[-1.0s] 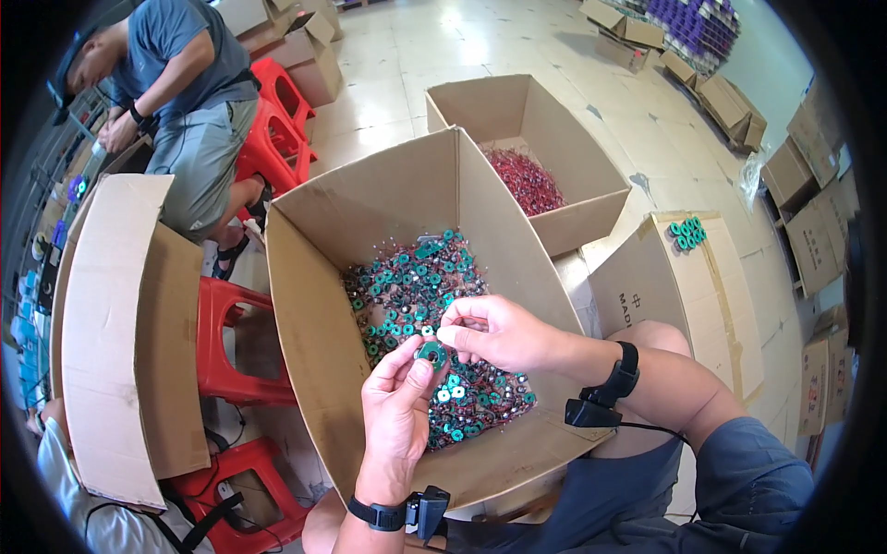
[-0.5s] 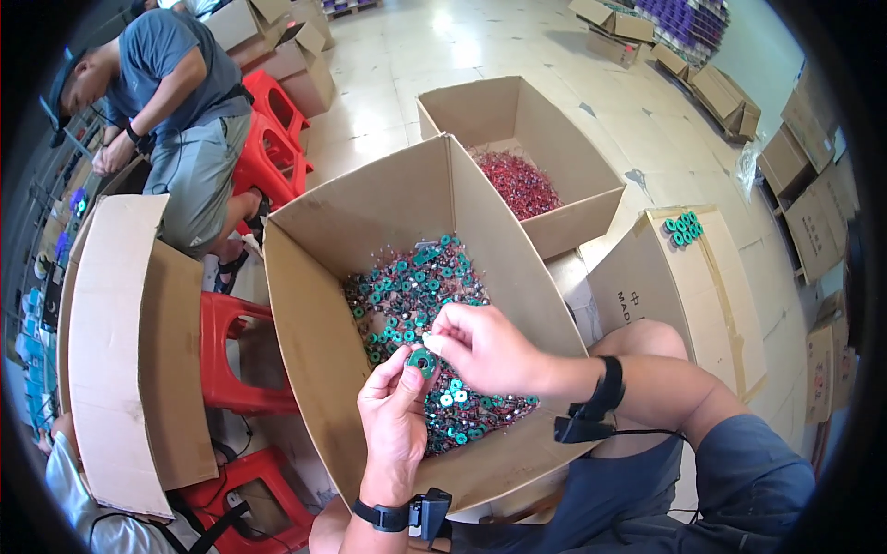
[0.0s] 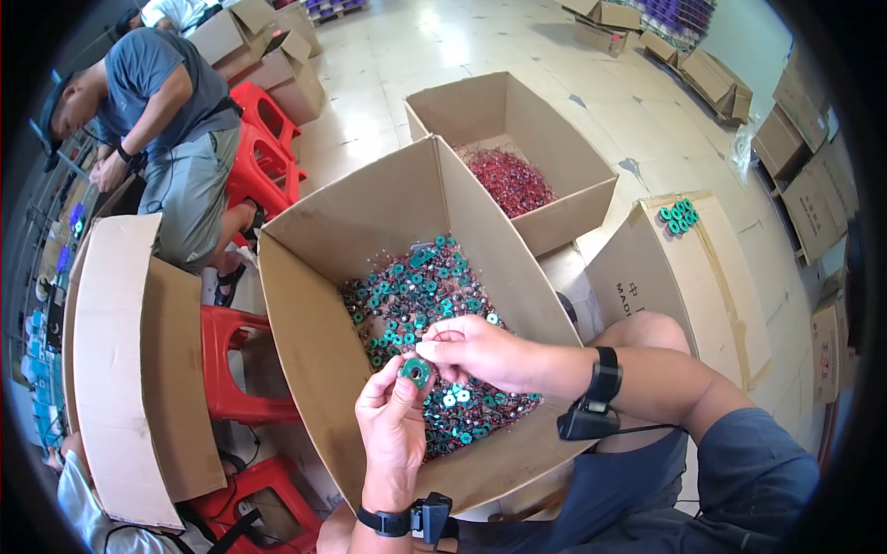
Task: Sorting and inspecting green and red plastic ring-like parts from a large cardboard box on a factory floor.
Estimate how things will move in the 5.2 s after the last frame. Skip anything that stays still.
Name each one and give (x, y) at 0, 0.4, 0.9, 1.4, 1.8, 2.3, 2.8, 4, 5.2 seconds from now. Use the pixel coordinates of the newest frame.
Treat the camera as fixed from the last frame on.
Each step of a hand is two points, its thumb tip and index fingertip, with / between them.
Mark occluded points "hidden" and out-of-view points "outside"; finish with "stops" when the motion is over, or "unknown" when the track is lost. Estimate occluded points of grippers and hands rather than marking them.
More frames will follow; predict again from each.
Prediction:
green plastic ring: (414, 371) (418, 369) (413, 370) (409, 375) (409, 366) (409, 367) (413, 371) (403, 372) (696, 206)
left hand: (404, 377)/(398, 359) (406, 377)/(400, 357) (401, 379)/(395, 358) (400, 380)/(391, 360) (403, 377)/(393, 360) (406, 378)/(394, 361) (402, 379)/(391, 359) (393, 377)/(388, 363) (407, 367)/(426, 360)
right hand: (420, 350)/(424, 356) (428, 359)/(438, 360) (420, 352)/(432, 353) (416, 356)/(427, 360) (420, 359)/(433, 354) (422, 360)/(436, 354) (425, 349)/(436, 350) (485, 226)/(484, 237) (693, 199)/(702, 208)

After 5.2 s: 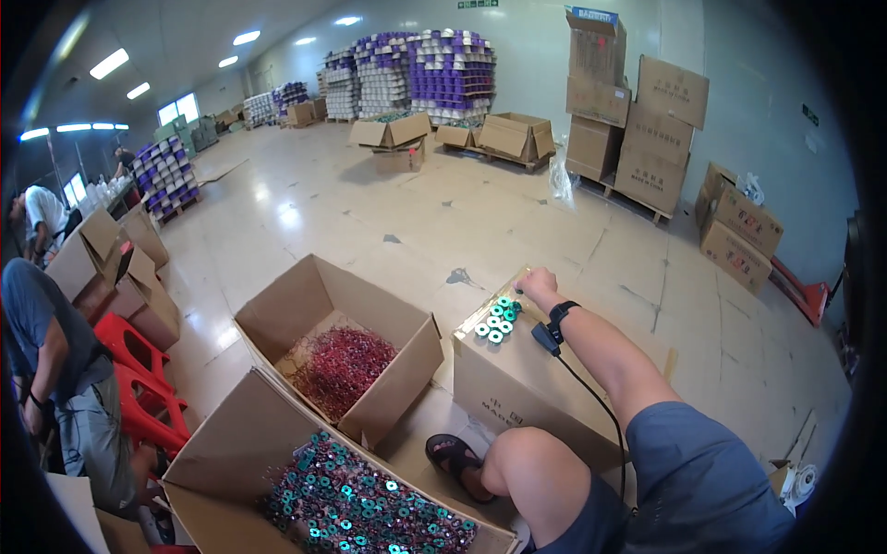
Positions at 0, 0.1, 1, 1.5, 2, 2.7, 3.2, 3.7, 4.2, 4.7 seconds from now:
right hand: (514, 286)/(527, 287) (515, 285)/(529, 285) outside outside outside outside outside outside outside outside

